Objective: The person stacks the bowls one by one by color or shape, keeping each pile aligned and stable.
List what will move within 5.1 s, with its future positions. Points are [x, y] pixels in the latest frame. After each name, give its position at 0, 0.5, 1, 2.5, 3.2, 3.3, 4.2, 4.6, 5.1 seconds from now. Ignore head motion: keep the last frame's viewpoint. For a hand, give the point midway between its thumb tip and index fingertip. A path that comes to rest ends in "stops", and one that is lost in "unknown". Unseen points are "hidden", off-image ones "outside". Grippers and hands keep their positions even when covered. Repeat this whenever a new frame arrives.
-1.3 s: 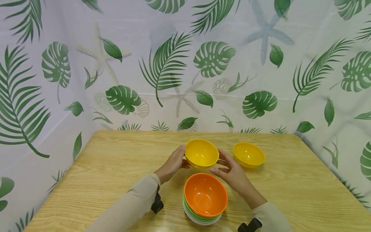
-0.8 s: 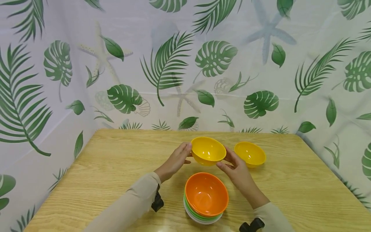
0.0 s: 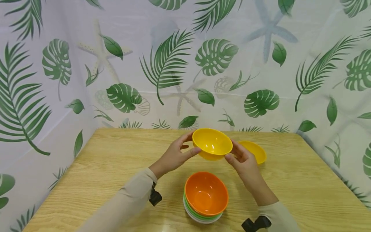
yellow plastic bowl: [212, 144] [211, 143] [211, 152] [210, 182] [208, 190] stops
left hand: [204, 136] [201, 136] [203, 146] [203, 171] [201, 177] stops
right hand: [229, 143] [227, 144] [227, 149] [225, 178] [222, 183] stops

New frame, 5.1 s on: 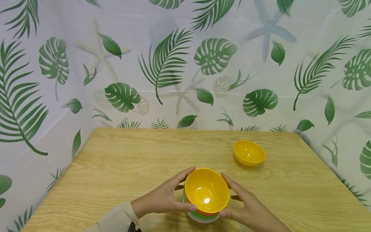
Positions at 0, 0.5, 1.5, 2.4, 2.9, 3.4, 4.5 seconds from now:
left hand: [202, 178] [211, 176] [244, 145] [246, 133] [248, 137] [246, 142] [244, 143]
right hand: [222, 184] [224, 182] [266, 169] [275, 165] [274, 167] [274, 162] [258, 153]

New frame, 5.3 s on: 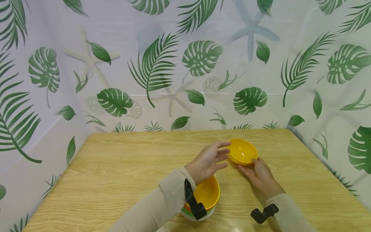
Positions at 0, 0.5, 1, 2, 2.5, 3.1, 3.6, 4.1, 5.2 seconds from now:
yellow plastic bowl: [242, 152] [244, 148] [244, 145] [236, 148] [236, 143] [226, 147] [211, 153] [196, 165] [190, 180]
left hand: [231, 140] [226, 135] [223, 135] [227, 134] [224, 131] [221, 138] [210, 144] [196, 155] [191, 170]
right hand: [251, 152] [252, 147] [253, 144] [246, 148] [248, 147] [242, 149] [230, 155] [216, 162] [208, 174]

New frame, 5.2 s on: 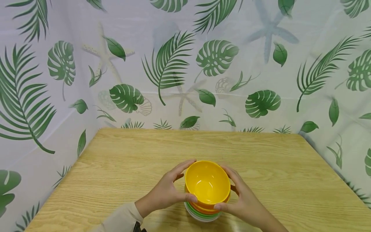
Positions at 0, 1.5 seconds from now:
left hand: [203, 171] [203, 178]

